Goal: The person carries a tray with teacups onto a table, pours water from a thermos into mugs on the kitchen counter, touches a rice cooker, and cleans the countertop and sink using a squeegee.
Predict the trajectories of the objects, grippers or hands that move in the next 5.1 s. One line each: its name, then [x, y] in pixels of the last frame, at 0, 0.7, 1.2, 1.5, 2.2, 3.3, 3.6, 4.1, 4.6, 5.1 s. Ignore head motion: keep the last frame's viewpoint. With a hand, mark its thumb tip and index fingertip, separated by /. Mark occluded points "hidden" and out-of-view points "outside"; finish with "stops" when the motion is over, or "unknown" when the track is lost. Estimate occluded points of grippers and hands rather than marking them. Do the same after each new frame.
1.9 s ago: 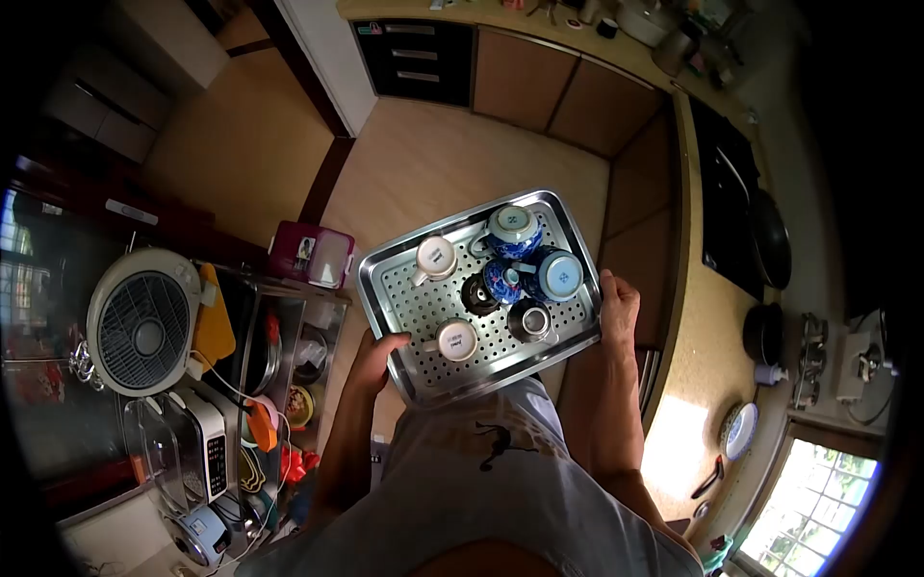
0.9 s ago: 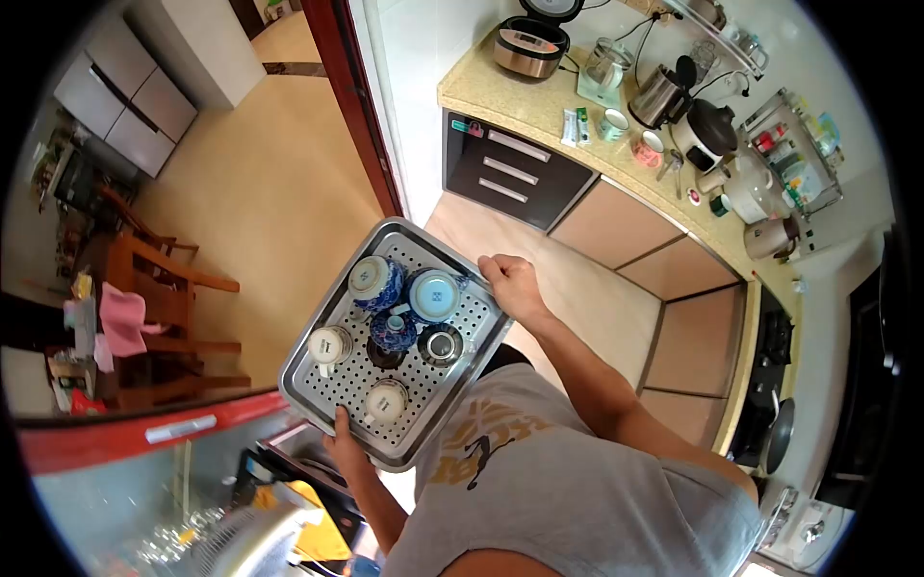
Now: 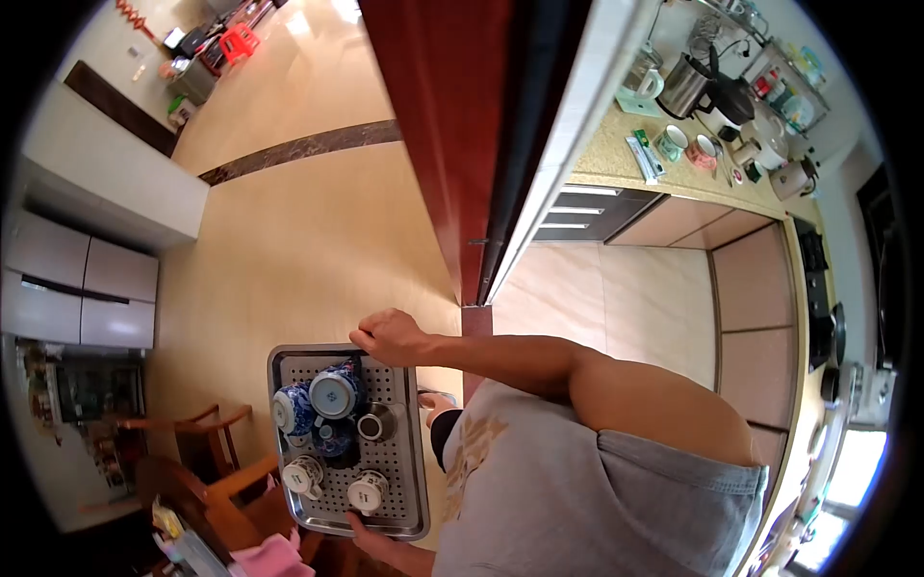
metal tray with teacups: [348, 440] [156, 104] [147, 107] [121, 105] [117, 97] outside outside outside outside outside
left hand: [350, 516]/[355, 502] [114, 118]/[120, 120] [105, 121]/[111, 121] [78, 116]/[85, 116] [77, 111]/[84, 111] outside outside outside outside outside
right hand: [356, 334]/[370, 341] [170, 43]/[174, 50] [157, 48]/[160, 56] [127, 56]/[127, 65] [114, 51]/[113, 61] outside outside outside outside outside

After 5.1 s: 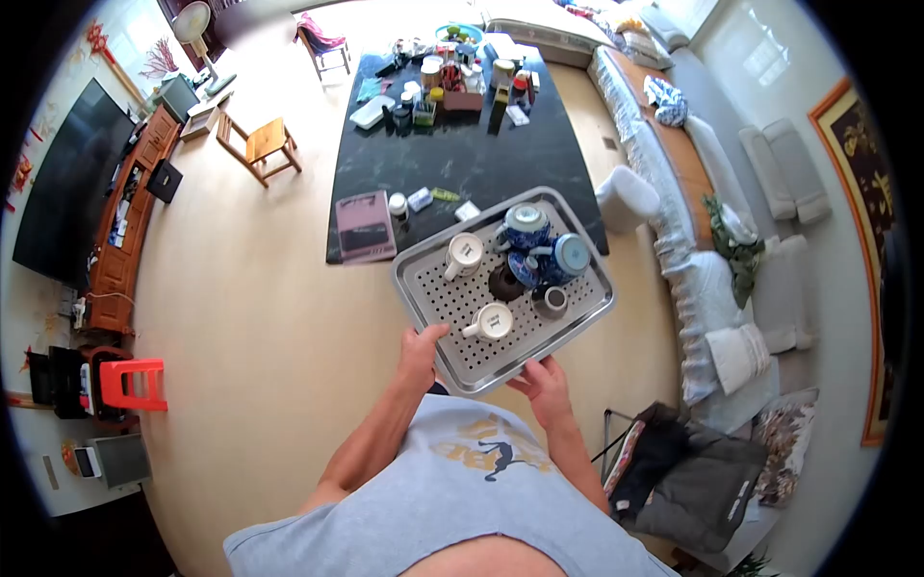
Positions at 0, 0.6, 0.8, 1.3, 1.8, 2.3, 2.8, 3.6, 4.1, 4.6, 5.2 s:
metal tray with teacups: [502, 288] [506, 161] [501, 146] [475, 143] [467, 142] [470, 145] [470, 145] hidden hidden hidden hidden
left hand: [443, 326]/[443, 314] [489, 163]/[489, 168] [501, 149]/[496, 159] [485, 153]/[485, 161] [479, 159]/[479, 167] [467, 174]/[468, 180] [401, 290]/[404, 287] [265, 576]/[265, 569] outside outside outside
right hand: [535, 355]/[527, 341] [538, 175]/[533, 169] [538, 143]/[532, 141] [505, 132]/[500, 131] [495, 130]/[491, 131] [503, 131]/[501, 132] [457, 260]/[452, 260] [301, 422]/[303, 418] [184, 507]/[187, 504] outside outside

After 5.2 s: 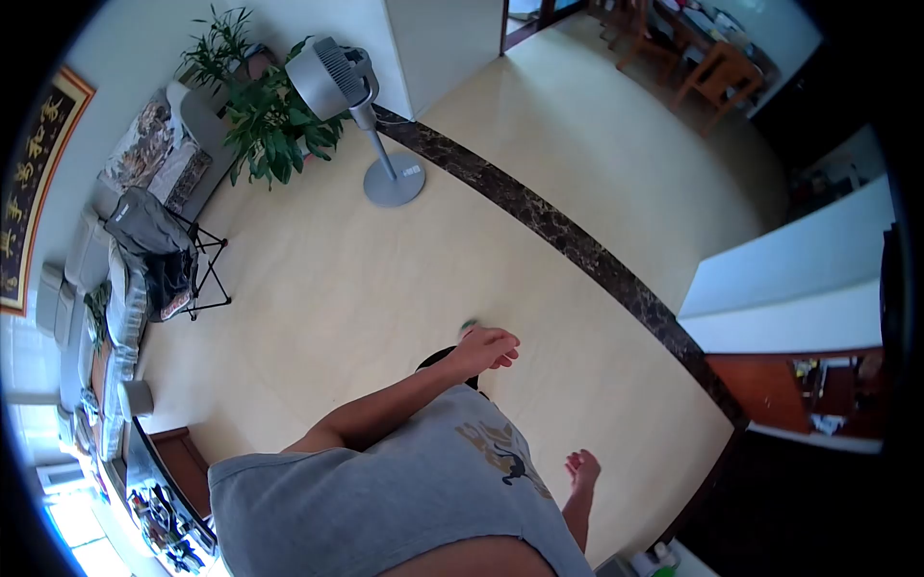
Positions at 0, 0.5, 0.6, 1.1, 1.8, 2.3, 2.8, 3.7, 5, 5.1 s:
left hand: [511, 338]/[517, 346] [592, 136]/[601, 157] [610, 122]/[613, 136] [631, 70]/[637, 83] [603, 5]/[606, 12] outside outside outside outside outside
right hand: [582, 454]/[581, 450] [622, 329]/[618, 328] [626, 311]/[622, 311] [668, 197]/[668, 197] [655, 106]/[653, 108] [641, 65]/[640, 66] outside outside outside outside

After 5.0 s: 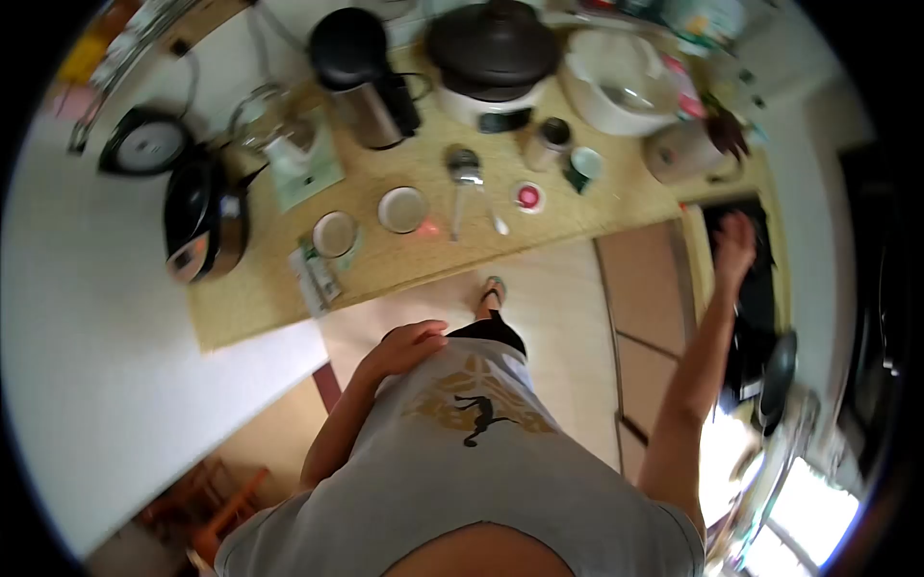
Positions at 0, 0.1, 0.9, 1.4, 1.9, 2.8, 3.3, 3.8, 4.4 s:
steel thermos jug with brown top: [692, 149] [692, 149] [701, 193] [511, 247] [462, 246] [450, 227] [461, 227] [459, 232] [571, 211]
left hand: [440, 343]/[442, 328] [449, 337]/[447, 323] [457, 315]/[453, 306] [384, 333]/[391, 320] [358, 355]/[367, 340] [348, 363]/[357, 347] [337, 365]/[345, 343] [331, 364]/[342, 349] [374, 338]/[380, 325]
right hand: [731, 220]/[735, 213] [753, 195]/[754, 190] [786, 192]/[762, 190] [538, 186]/[561, 226] [406, 200]/[448, 218] [366, 220]/[404, 210] [376, 214]/[420, 205] [414, 186]/[460, 216] [671, 193]/[646, 218]

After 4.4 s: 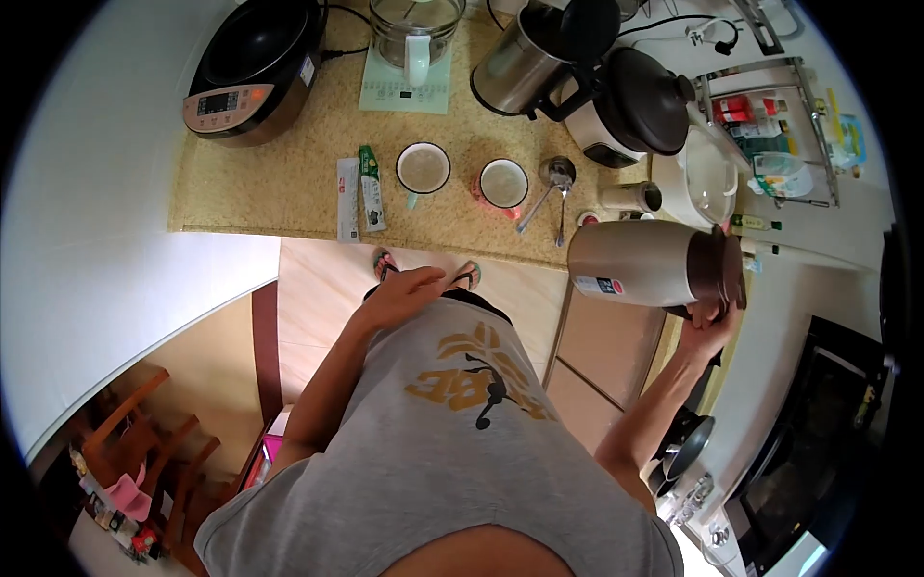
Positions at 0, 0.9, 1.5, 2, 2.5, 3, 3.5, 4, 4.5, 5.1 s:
steel thermos jug with brown top: [653, 264] [703, 259] [704, 252] [704, 252] [704, 252] [704, 252] hidden hidden hidden hidden
left hand: [439, 290]/[440, 277] [526, 304]/[520, 296] [549, 310]/[541, 296] [524, 291]/[524, 285] [497, 368]/[485, 361] [498, 479]/[490, 469] [487, 541]/[481, 535] [501, 576]/[496, 568] outside outside
right hand: [736, 297]/[717, 303] [734, 290]/[733, 284] [680, 307]/[675, 305] [488, 408]/[481, 409] [407, 463]/[400, 458] [414, 503]/[410, 498] [342, 507]/[343, 504] [406, 548]/[407, 545] [398, 547]/[399, 545] outside

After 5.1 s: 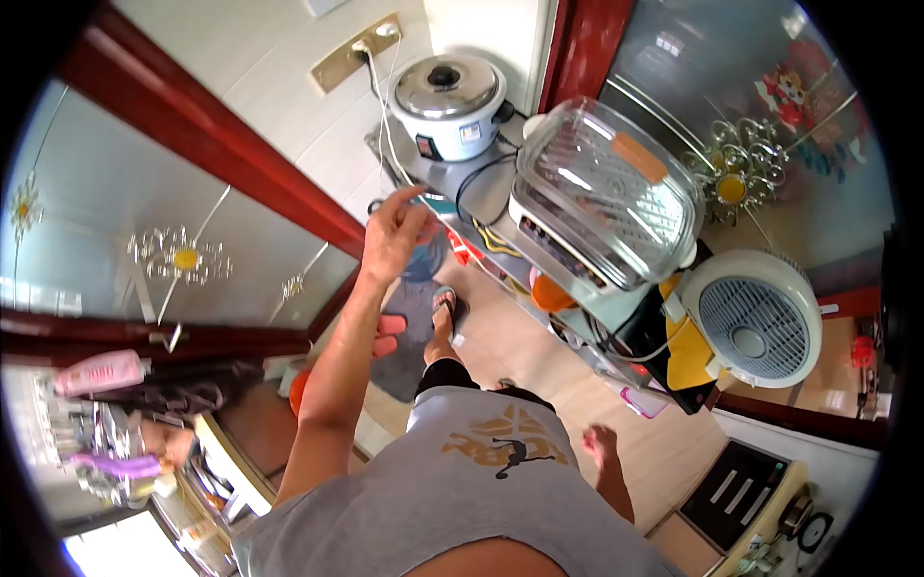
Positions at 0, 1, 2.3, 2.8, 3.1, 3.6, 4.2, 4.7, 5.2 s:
steel rice cooker lid with black knob: [445, 84] [442, 72] [452, 75] [442, 57] [434, 54] [451, 75] stops
left hand: [423, 208]/[422, 193] [445, 63]/[443, 53] [448, 70]/[445, 56] [433, 43]/[430, 41] [425, 37]/[423, 39] [450, 66]/[446, 55] [452, 70]/[450, 57] [455, 64]/[441, 57] [456, 61]/[444, 53]
right hand: [592, 424]/[590, 427] [496, 387]/[492, 388] [529, 370]/[527, 371] [513, 385]/[511, 386] [520, 381]/[518, 383] [525, 372]/[522, 374] [521, 375]/[518, 375] [534, 375]/[531, 376] [540, 376]/[537, 378]

